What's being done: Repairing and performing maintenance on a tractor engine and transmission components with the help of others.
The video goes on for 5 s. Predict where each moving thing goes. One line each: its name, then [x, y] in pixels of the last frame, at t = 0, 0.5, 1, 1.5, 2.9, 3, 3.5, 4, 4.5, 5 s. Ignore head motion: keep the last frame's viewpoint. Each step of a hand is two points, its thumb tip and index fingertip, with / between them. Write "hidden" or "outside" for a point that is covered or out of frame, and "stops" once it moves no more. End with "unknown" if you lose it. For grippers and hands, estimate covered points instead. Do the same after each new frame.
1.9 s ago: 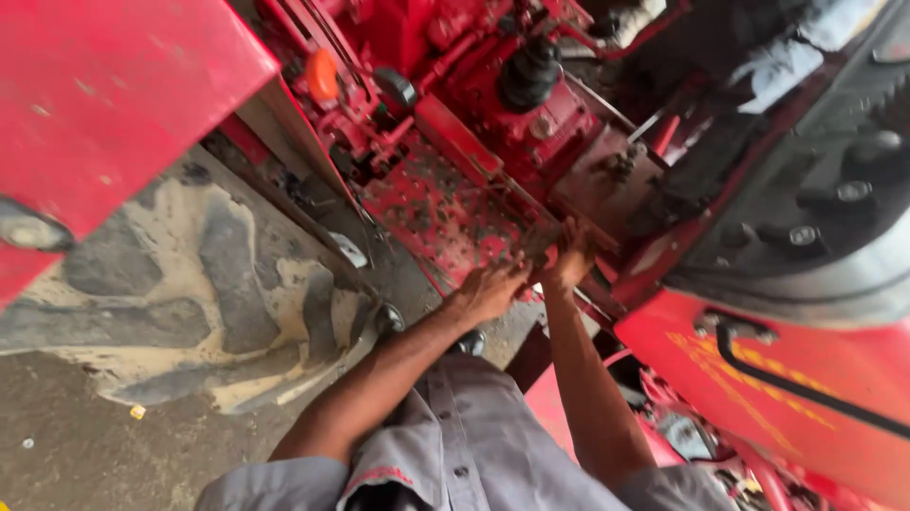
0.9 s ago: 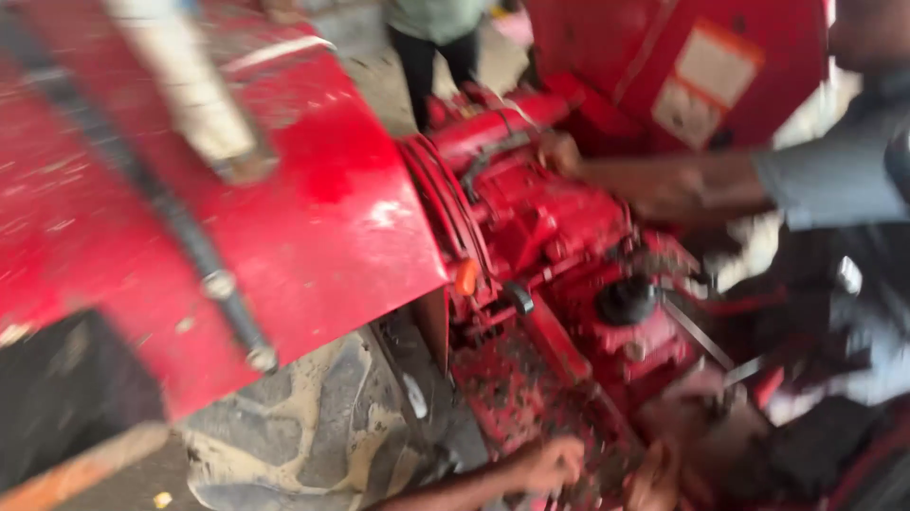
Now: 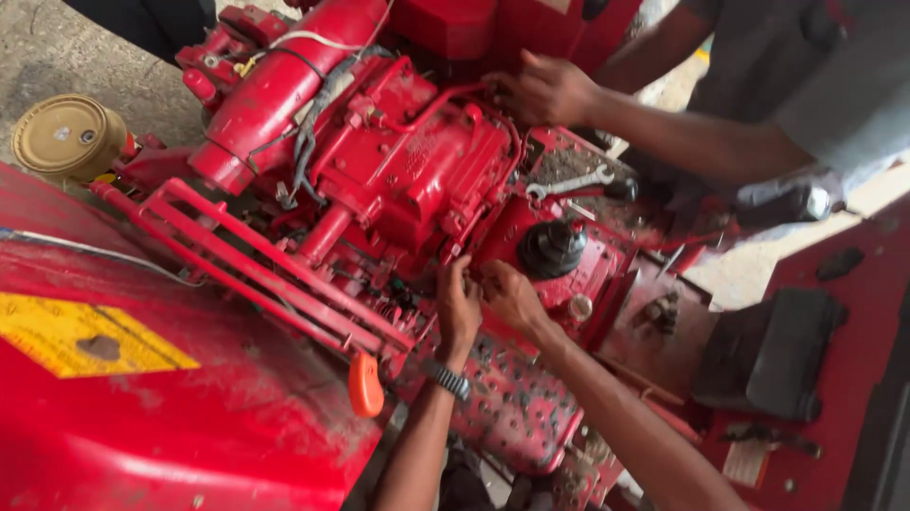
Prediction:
gray-brown cloth rag: hidden hidden hidden hidden hidden hidden [455, 244] [372, 118] [376, 118] [346, 150]
left hand: [466, 282]/[460, 261] [471, 276]/[472, 262] [475, 278]/[472, 273] [468, 278]/[468, 275] [486, 239]/[481, 234] [479, 228]/[480, 225] [442, 224]/[449, 214] [360, 117]/[361, 101] [361, 110]/[367, 103] [373, 100]/[374, 89]
right hand: [485, 280]/[484, 266] [509, 202]/[498, 208] [475, 241]/[473, 238] [461, 278]/[453, 237] [497, 259]/[490, 247] [496, 265]/[493, 252] [473, 172]/[467, 169] [362, 70]/[377, 49] [356, 60]/[378, 51] [345, 67]/[371, 62]

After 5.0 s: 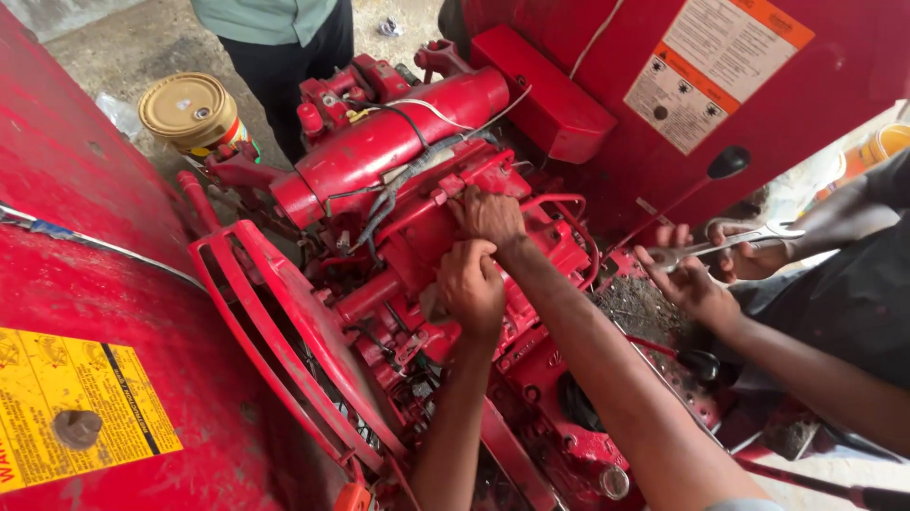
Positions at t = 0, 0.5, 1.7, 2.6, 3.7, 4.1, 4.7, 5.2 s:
gray-brown cloth rag: [432, 301] [437, 303] [447, 303] [445, 305] [450, 301] [449, 299] [438, 280] [435, 277]
left hand: [476, 256]/[482, 247] [484, 256]/[486, 247] [492, 254]/[494, 250] [486, 261]/[491, 256] [493, 255]/[494, 253] [493, 252]/[494, 251] [483, 242]/[483, 242] [492, 240]/[489, 242]
right hand: [451, 202]/[477, 202] [450, 204]/[478, 196] [463, 207]/[487, 197] [490, 292]/[499, 263] [500, 284]/[506, 256] [499, 281]/[506, 254] [491, 269]/[499, 239] [492, 263]/[504, 238]

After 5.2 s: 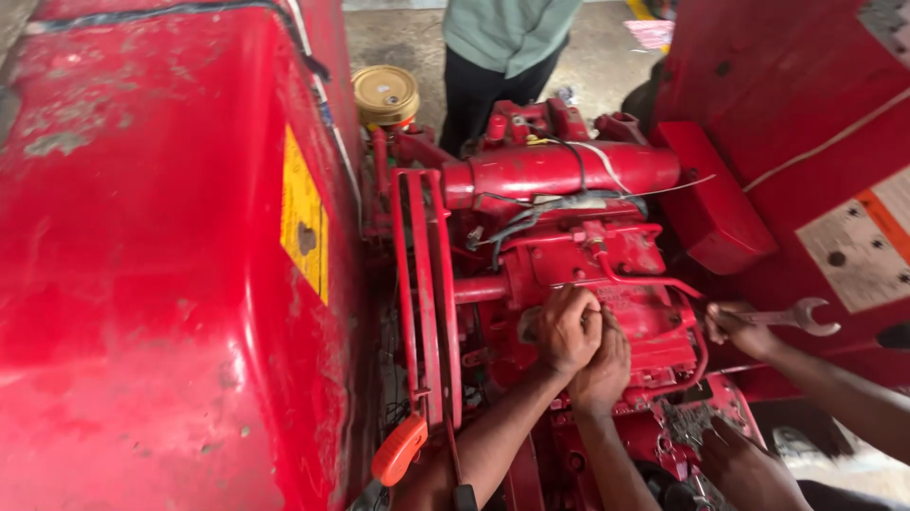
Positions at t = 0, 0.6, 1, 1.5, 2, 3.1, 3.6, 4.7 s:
left hand: [595, 307]/[592, 308] [585, 310]/[582, 313] [590, 304]/[587, 303] [592, 299]/[589, 302] [590, 296]/[591, 296] [585, 296]/[587, 295] [586, 296]/[588, 295] [591, 291]/[592, 290]

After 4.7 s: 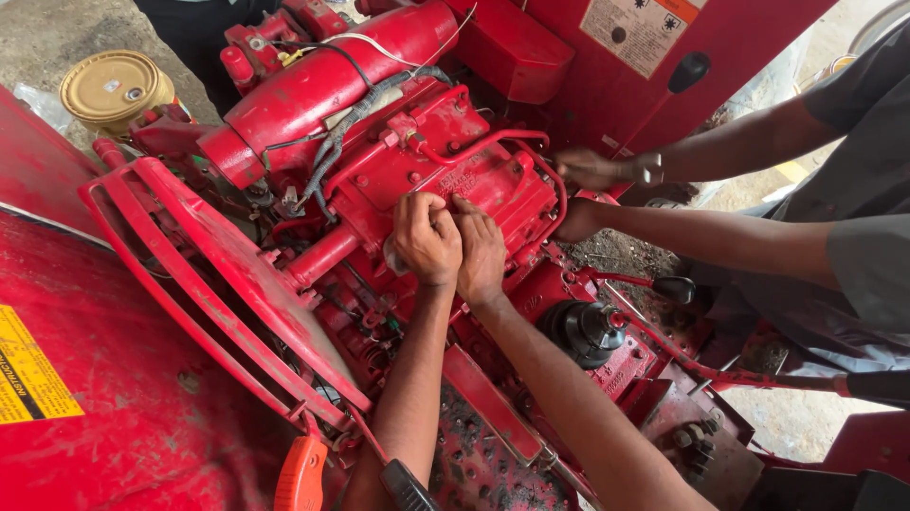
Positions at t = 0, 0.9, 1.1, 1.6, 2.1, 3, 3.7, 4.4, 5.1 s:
gray-brown cloth rag: [394, 255] [392, 254] [391, 253] [389, 255] [390, 253] hidden [460, 324] [467, 328] [452, 312]
left hand: [435, 206]/[436, 204] [430, 204]/[433, 203] [428, 206]/[432, 203] [427, 205]/[429, 203] [428, 209]/[430, 207] [437, 290]/[442, 291] [448, 298]/[457, 304] [452, 296]/[456, 304] [456, 299]/[457, 288]

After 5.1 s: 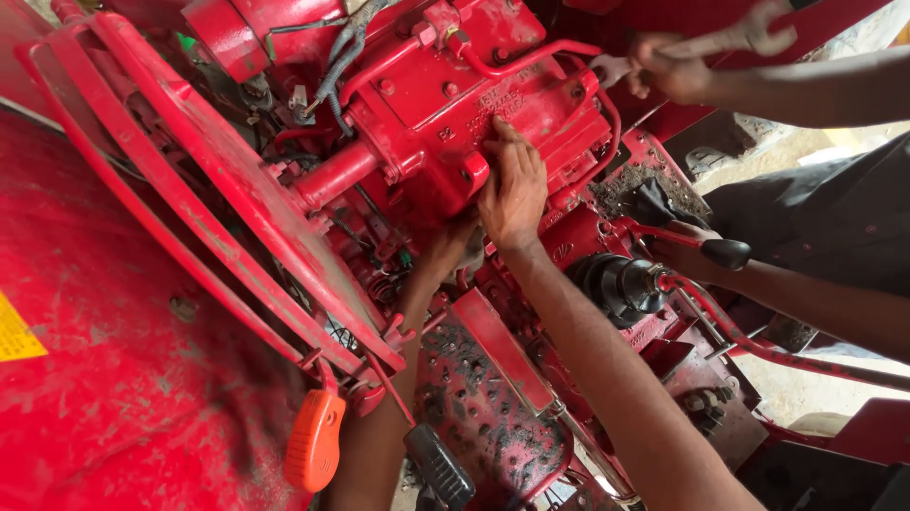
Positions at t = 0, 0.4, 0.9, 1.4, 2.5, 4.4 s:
gray-brown cloth rag: [472, 253] [473, 277] [450, 286] [448, 493] [467, 405] [410, 402]
left hand: [478, 240]/[480, 228] [452, 239]/[474, 249] [424, 297]/[452, 290] [409, 453]/[444, 457] [462, 393]/[461, 389] [398, 388]/[397, 387]
right hand: [496, 169]/[490, 146] [498, 166]/[491, 144] [504, 159]/[497, 138] [502, 464]/[484, 439] [492, 404]/[493, 396] unknown

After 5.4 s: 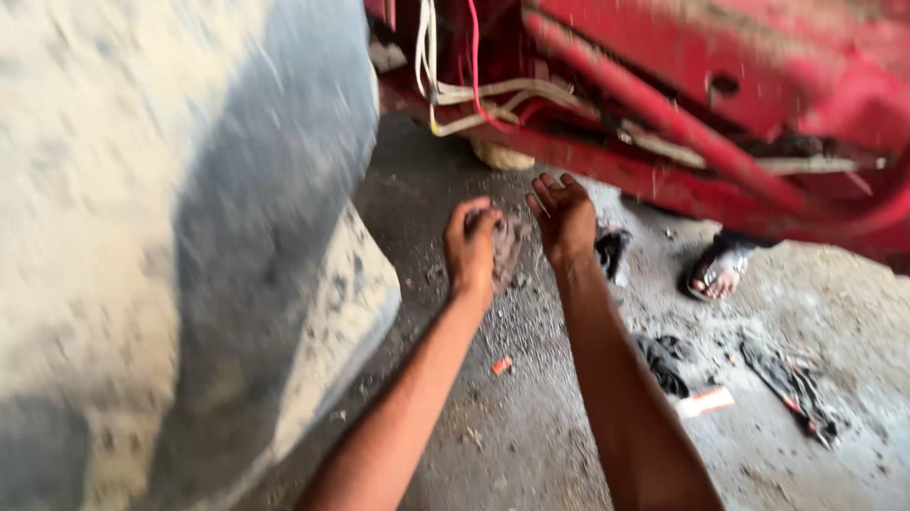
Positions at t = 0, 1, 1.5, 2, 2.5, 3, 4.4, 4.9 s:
gray-brown cloth rag: [505, 250] [489, 275] [481, 275] [484, 248] [493, 225] [509, 237] [573, 296] [598, 315]
left hand: [494, 212]/[489, 203] [475, 244]/[480, 238] [471, 242]/[472, 240] [470, 215]/[472, 209] [481, 188]/[484, 190] [499, 204]/[502, 203] [563, 260]/[564, 254] [612, 276]/[607, 292]
right hand: [557, 189]/[561, 171] [556, 176]/[548, 166] [545, 165]/[539, 157] [554, 163]/[561, 140] [586, 193]/[579, 183] [583, 159]/[567, 152] [614, 290]/[601, 282] unknown

